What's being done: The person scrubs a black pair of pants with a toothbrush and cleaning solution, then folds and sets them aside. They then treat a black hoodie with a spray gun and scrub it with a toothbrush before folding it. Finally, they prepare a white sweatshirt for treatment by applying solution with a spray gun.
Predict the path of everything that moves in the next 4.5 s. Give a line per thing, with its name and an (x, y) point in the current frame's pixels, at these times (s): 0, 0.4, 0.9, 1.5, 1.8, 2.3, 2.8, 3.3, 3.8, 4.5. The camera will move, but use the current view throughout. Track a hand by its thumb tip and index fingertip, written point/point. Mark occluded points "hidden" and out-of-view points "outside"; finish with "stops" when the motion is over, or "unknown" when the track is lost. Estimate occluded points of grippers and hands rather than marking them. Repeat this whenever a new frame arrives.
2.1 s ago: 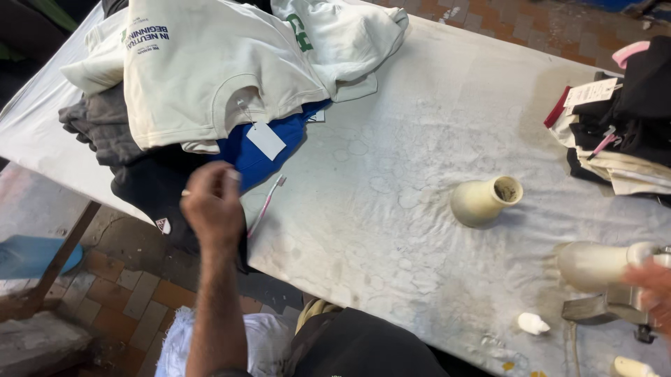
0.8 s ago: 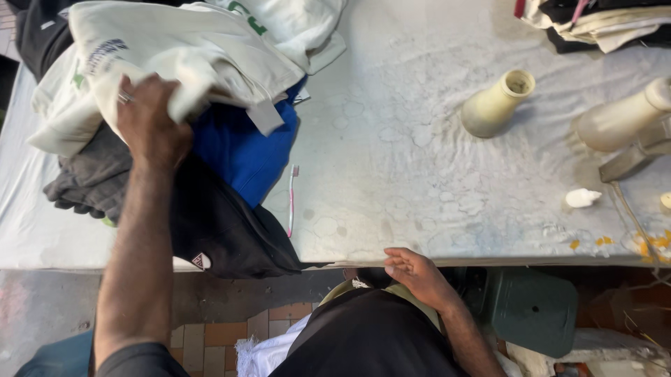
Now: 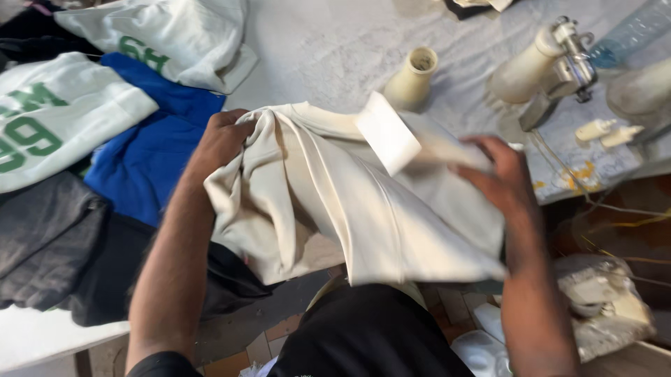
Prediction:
cream sweatshirt: (351, 199) (356, 173) (353, 170) (357, 208) (358, 221) (366, 231) (366, 199) (364, 192) stops
left hand: (258, 123)/(265, 119) (297, 216)/(272, 186) (276, 229)/(250, 220) (266, 229)/(256, 222) (270, 313)/(282, 294) (293, 345)/(294, 351) (302, 294)/(296, 294) (311, 196)/(297, 206) (302, 202)/(294, 208) (312, 202)/(318, 187)
right hand: (459, 173)/(467, 147) (416, 216)/(430, 174) (471, 166)/(480, 159) (448, 287)/(426, 285) (494, 300)/(472, 301) (510, 284)/(500, 287) (449, 269)/(442, 265) (415, 236)/(407, 231) (335, 197)/(337, 187) (339, 196)/(341, 191)

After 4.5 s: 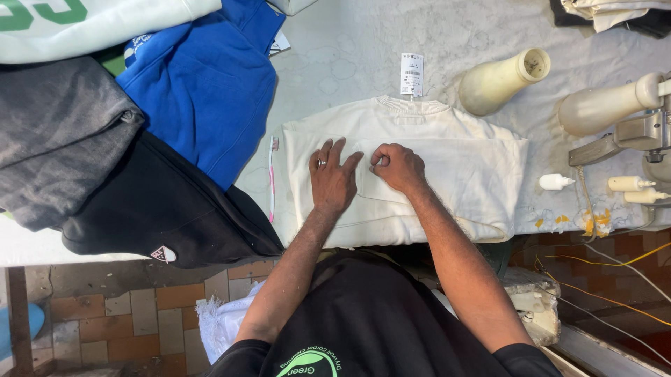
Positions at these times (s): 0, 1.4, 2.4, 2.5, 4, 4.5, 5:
cream sweatshirt: (409, 173) (370, 178) (462, 184) (506, 184) (531, 177) (414, 162) (405, 158)
left hand: (347, 170)/(358, 156) (314, 182)/(303, 175) (487, 161)/(502, 148) (562, 179)/(578, 168) (568, 62)/(550, 71) (508, 45)/(497, 47) (471, 51)/(459, 72)
right hand: (372, 171)/(376, 165) (553, 242)/(563, 244) (600, 215)/(618, 201) (594, 196)/(621, 145) (629, 172)/(604, 155) (547, 64)/(540, 73) (512, 66)/(504, 77)

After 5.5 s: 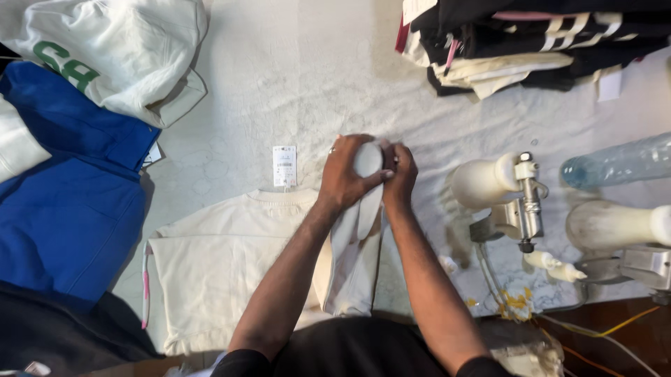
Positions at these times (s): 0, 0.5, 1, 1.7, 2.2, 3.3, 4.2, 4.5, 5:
metal spray gun with plastic tank: (503, 194) (503, 194) (503, 194) (517, 293) (423, 333) (418, 340) (536, 267) (515, 204) (508, 206)
left hand: (387, 175)/(367, 141) (380, 170)/(352, 138) (378, 177)/(350, 145) (384, 189)/(360, 155) (388, 211)/(369, 172) (386, 210)/(368, 174) (385, 178)/(358, 145) (384, 186)/(358, 153) (382, 187)/(355, 155)
right hand: (389, 146)/(384, 150) (525, 300)/(527, 296) (508, 284)/(524, 278) (497, 307)/(516, 290) (412, 361)/(416, 351) (399, 372)/(411, 360) (506, 283)/(527, 267) (483, 212)/(493, 208) (535, 284)/(551, 283)

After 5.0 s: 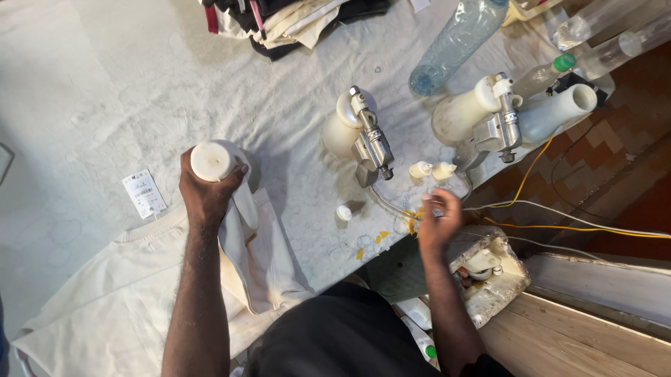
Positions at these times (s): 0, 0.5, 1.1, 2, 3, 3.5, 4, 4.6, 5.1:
cream sweatshirt: (157, 288) (162, 305) (155, 302) stops
small cream squeeze bottle: (421, 170) (459, 183) (281, 185) (274, 178) (258, 168) (257, 169) (256, 164) (252, 151) (244, 149)
left hand: (244, 169)/(205, 150) (245, 164)/(208, 143) (264, 181)/(228, 155) (272, 181)/(235, 155) (271, 175)/(235, 151) (268, 173)/(230, 149) (268, 171)/(229, 147) stops
right hand: (425, 192)/(437, 184) (453, 184)/(469, 179) (269, 194)/(271, 171) (264, 186)/(262, 165) (257, 177)/(252, 158) (254, 176)/(250, 158) (256, 172)/(251, 154) (253, 157)/(249, 138) (248, 156)/(246, 137)

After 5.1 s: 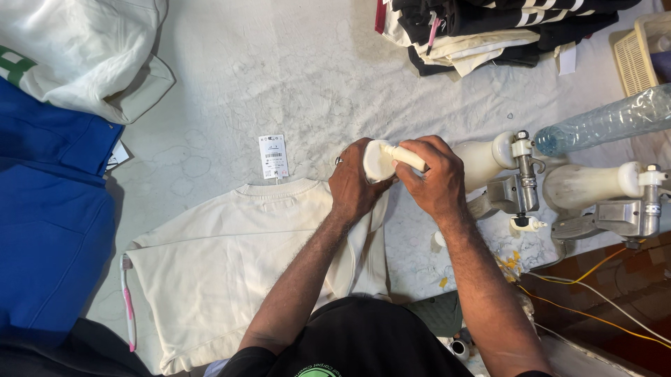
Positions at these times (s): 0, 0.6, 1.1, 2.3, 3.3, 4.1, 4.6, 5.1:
small cream squeeze bottle: (407, 157) (475, 198) (516, 229) hidden (513, 203) stops
left hand: (397, 180)/(369, 141) (393, 175)/(362, 137) (384, 168)/(348, 133) (381, 162)/(349, 128) (392, 193)/(368, 157) stops
right hand: (399, 162)/(404, 145) (466, 202)/(477, 185) (501, 226)/(521, 222) (462, 176)/(472, 166) unknown

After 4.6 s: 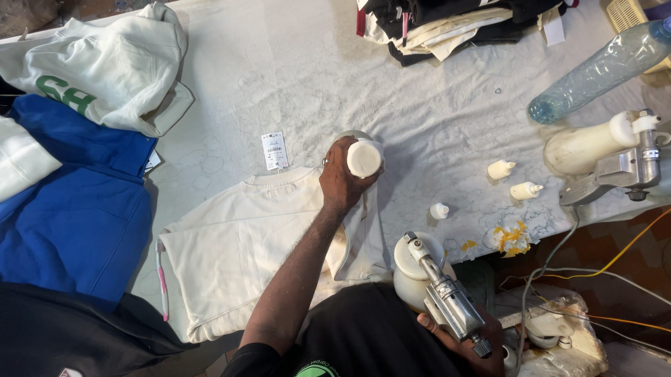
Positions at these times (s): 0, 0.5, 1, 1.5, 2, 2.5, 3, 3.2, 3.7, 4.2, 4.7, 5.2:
metal spray gun with plastic tank: hidden hidden hidden hidden hidden hidden hidden hidden hidden hidden (477, 201) (448, 131)
left hand: (382, 171)/(353, 140) (382, 172)/(353, 140) (375, 151)/(342, 122) (371, 149)/(349, 119) (371, 155)/(353, 119) (372, 162)/(342, 112) (371, 161)/(332, 109) (369, 157)/(328, 108) (370, 160)/(331, 109) (371, 160)/(329, 108) (365, 157)/(316, 116) (339, 151)/(336, 149)

